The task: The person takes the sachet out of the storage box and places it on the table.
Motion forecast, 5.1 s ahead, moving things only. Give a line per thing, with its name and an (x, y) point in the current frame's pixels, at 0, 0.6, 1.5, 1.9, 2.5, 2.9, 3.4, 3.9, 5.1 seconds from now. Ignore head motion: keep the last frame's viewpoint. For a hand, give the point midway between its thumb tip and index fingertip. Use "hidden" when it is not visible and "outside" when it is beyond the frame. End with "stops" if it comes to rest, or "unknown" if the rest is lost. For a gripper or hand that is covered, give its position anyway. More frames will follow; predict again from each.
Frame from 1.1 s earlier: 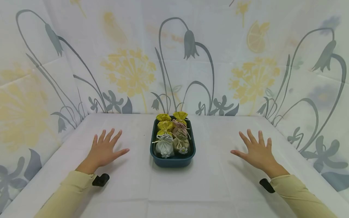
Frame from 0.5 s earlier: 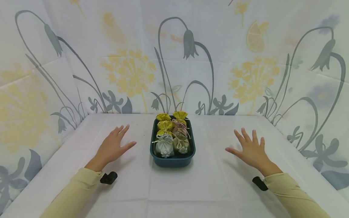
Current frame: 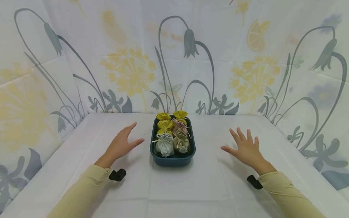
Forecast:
left hand: (142, 131) (150, 131) (156, 135) stops

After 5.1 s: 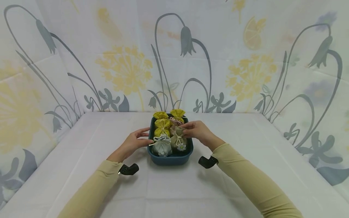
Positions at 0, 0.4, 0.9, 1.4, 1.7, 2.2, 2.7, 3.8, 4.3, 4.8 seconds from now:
olive-beige drawstring sachet: (178, 141) (178, 139) (179, 133) (184, 126) (191, 122) (200, 119) (203, 118) (202, 122) stops
right hand: (183, 129) (184, 126) (186, 120) (192, 111) (199, 107) (208, 106) (211, 105) (209, 111) (212, 113) (219, 117)

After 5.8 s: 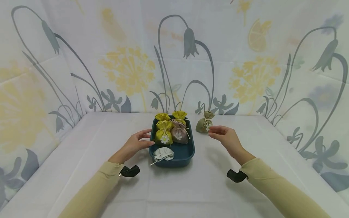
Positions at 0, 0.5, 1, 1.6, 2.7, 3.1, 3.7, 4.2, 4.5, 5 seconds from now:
pale white-blue drawstring sachet: (163, 154) (163, 154) (163, 154) (163, 154) (160, 154) (162, 153) (167, 148) (172, 144) (176, 141) (187, 136)
right hand: (210, 130) (200, 135) (190, 139) (174, 147) (164, 157) (164, 150) (172, 137) (177, 130) (181, 127) (193, 122)

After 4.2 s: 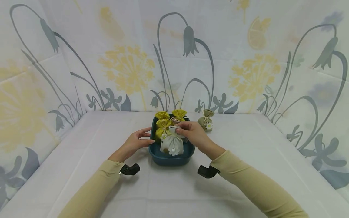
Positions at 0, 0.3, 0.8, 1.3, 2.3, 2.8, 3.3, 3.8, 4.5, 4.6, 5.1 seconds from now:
pale white-blue drawstring sachet: (172, 143) (176, 140) (187, 135) (202, 132) (221, 124) (219, 124) stops
right hand: (177, 129) (180, 126) (192, 121) (207, 119) (228, 112) (227, 113) (226, 113) (230, 114) (228, 115) (226, 115) (217, 113)

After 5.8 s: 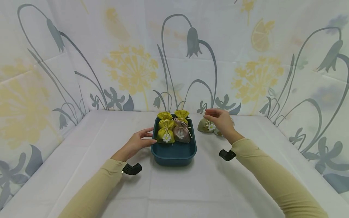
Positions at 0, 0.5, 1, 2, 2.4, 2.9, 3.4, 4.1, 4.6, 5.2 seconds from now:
dusty pink drawstring sachet: (182, 131) (182, 131) (182, 131) (182, 132) (182, 132) (183, 127) (183, 128) (193, 126) (206, 128) (208, 132)
right hand: (206, 113) (194, 115) (186, 118) (184, 122) (186, 122) (190, 116) (191, 115) (200, 112) (214, 116) (217, 120)

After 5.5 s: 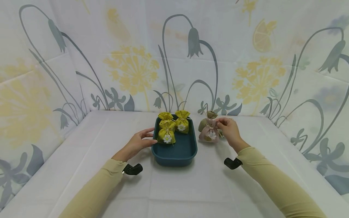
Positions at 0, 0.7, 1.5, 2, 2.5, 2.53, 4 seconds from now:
right hand: (218, 122) (218, 122) (220, 125) (213, 121) (202, 117) (201, 117) (172, 118)

